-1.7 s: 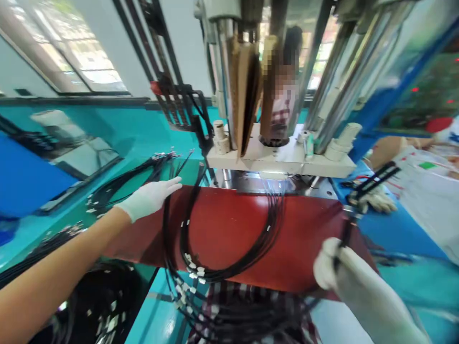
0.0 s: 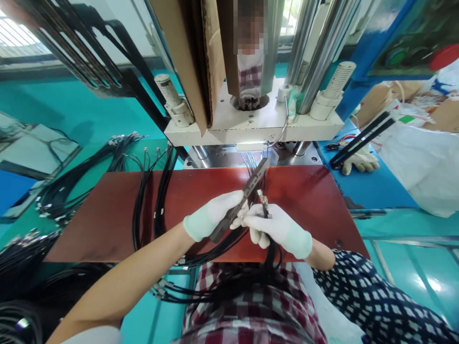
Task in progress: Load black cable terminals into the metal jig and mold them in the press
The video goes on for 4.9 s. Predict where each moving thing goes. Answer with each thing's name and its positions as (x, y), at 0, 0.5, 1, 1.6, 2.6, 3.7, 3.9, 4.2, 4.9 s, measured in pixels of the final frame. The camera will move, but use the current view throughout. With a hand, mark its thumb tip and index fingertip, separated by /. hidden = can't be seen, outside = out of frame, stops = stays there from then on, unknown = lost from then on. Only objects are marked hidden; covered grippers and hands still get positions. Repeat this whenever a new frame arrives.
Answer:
flat metal jig bar: (240, 200) (249, 199) (254, 192) stops
bundle of black cables with metal terminals: (240, 285) (235, 284) (234, 287) (233, 283) (235, 276) stops
left hand: (242, 189)/(243, 211) (249, 190)/(253, 213) (254, 196)/(247, 209) (247, 193)/(245, 210) (248, 195)/(248, 211) (250, 195)/(243, 209) (246, 193)/(244, 209) (247, 193)/(245, 210) (252, 199)/(243, 210)
right hand: (243, 219)/(246, 230) (244, 225)/(251, 236) (244, 228)/(256, 235) (260, 224)/(249, 222) (252, 221)/(255, 226) (244, 219)/(248, 216) (255, 214)/(252, 215) (259, 205)/(254, 209) (243, 211)/(255, 229)

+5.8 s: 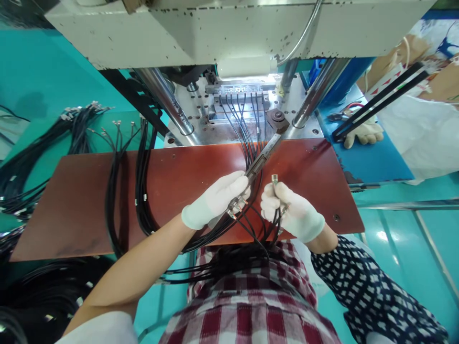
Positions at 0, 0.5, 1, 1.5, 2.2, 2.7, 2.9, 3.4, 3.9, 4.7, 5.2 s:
flat metal jig bar: (250, 175) (249, 176) (249, 175) (252, 178) (250, 178) (253, 181) (250, 180) (242, 179) (247, 187) (248, 186) (217, 176)
bundle of black cables with metal terminals: (233, 263) (232, 262) (232, 262) (233, 262) (232, 260) (232, 260) (232, 261) (236, 271) (240, 276) (235, 271) (231, 290)
left hand: (248, 179)/(246, 195) (247, 178)/(244, 196) (247, 178)/(244, 196) (251, 186)/(240, 195) (249, 181)/(252, 195) (253, 189)/(248, 200) (252, 188)/(242, 197) (245, 171)/(244, 191) (250, 191)/(246, 203) (249, 194)/(241, 203) (210, 176)/(210, 197)
right hand: (271, 186)/(264, 200) (251, 194)/(258, 207) (249, 193)/(259, 203) (248, 195)/(257, 203) (263, 186)/(259, 201) (254, 190)/(259, 209) (255, 187)/(259, 203) (279, 233)/(275, 235) (303, 179)/(284, 187) (280, 201)/(272, 196) (303, 235)/(304, 236)

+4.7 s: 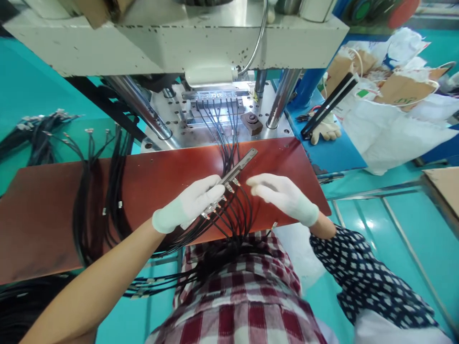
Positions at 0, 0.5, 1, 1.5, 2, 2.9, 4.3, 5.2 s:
flat metal jig bar: (224, 182) (188, 171) (189, 179) (192, 180) (130, 172) (208, 173) (207, 178) (206, 176)
bundle of black cables with metal terminals: (214, 260) (207, 275) (209, 271) (214, 263) (202, 308) (212, 249) (203, 243) (191, 249)
left hand: (225, 188)/(219, 199) (179, 170)/(184, 192) (190, 174)/(190, 192) (193, 177)/(194, 192) (116, 190)/(123, 225) (211, 173)/(208, 188) (211, 176)/(205, 190) (209, 173)/(204, 188)
right hand: (254, 193)/(249, 190) (277, 222)/(278, 223) (253, 184)/(246, 180) (281, 246)/(286, 254) (294, 243)/(279, 249) (230, 169)/(235, 178) (235, 170)/(239, 181) (217, 189)/(220, 187)

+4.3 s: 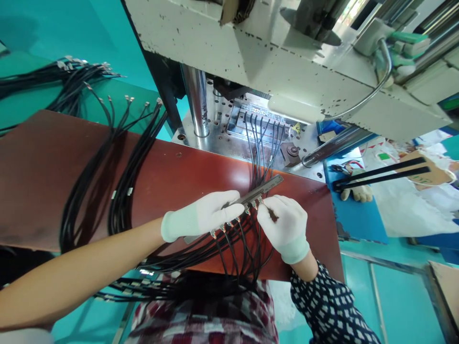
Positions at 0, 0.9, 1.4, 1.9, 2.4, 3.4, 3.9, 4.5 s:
flat metal jig bar: (237, 204) (238, 203) (236, 200) (236, 202) (235, 198) (235, 205) (276, 220) (293, 224)
bundle of black cables with metal terminals: (212, 286) (196, 288) (187, 292) (185, 295) (184, 292) (216, 313) (235, 314) (238, 292)
bundle of black cables with white tags: (208, 248) (208, 248) (208, 248) (208, 248) (208, 248) (208, 248) (208, 248) (215, 224)
left hand: (244, 207)/(229, 215) (244, 203)/(229, 214) (244, 203)/(228, 214) (243, 203)/(226, 212) (241, 200)/(225, 210) (245, 206)/(231, 215) (299, 239)/(270, 230) (267, 140)/(272, 152)
right hand: (266, 204)/(265, 216) (242, 219)/(245, 217) (237, 222)/(239, 219) (231, 226)/(234, 225) (220, 235)/(222, 236) (274, 190)/(263, 183) (301, 225)/(302, 218) (326, 245)/(330, 245)

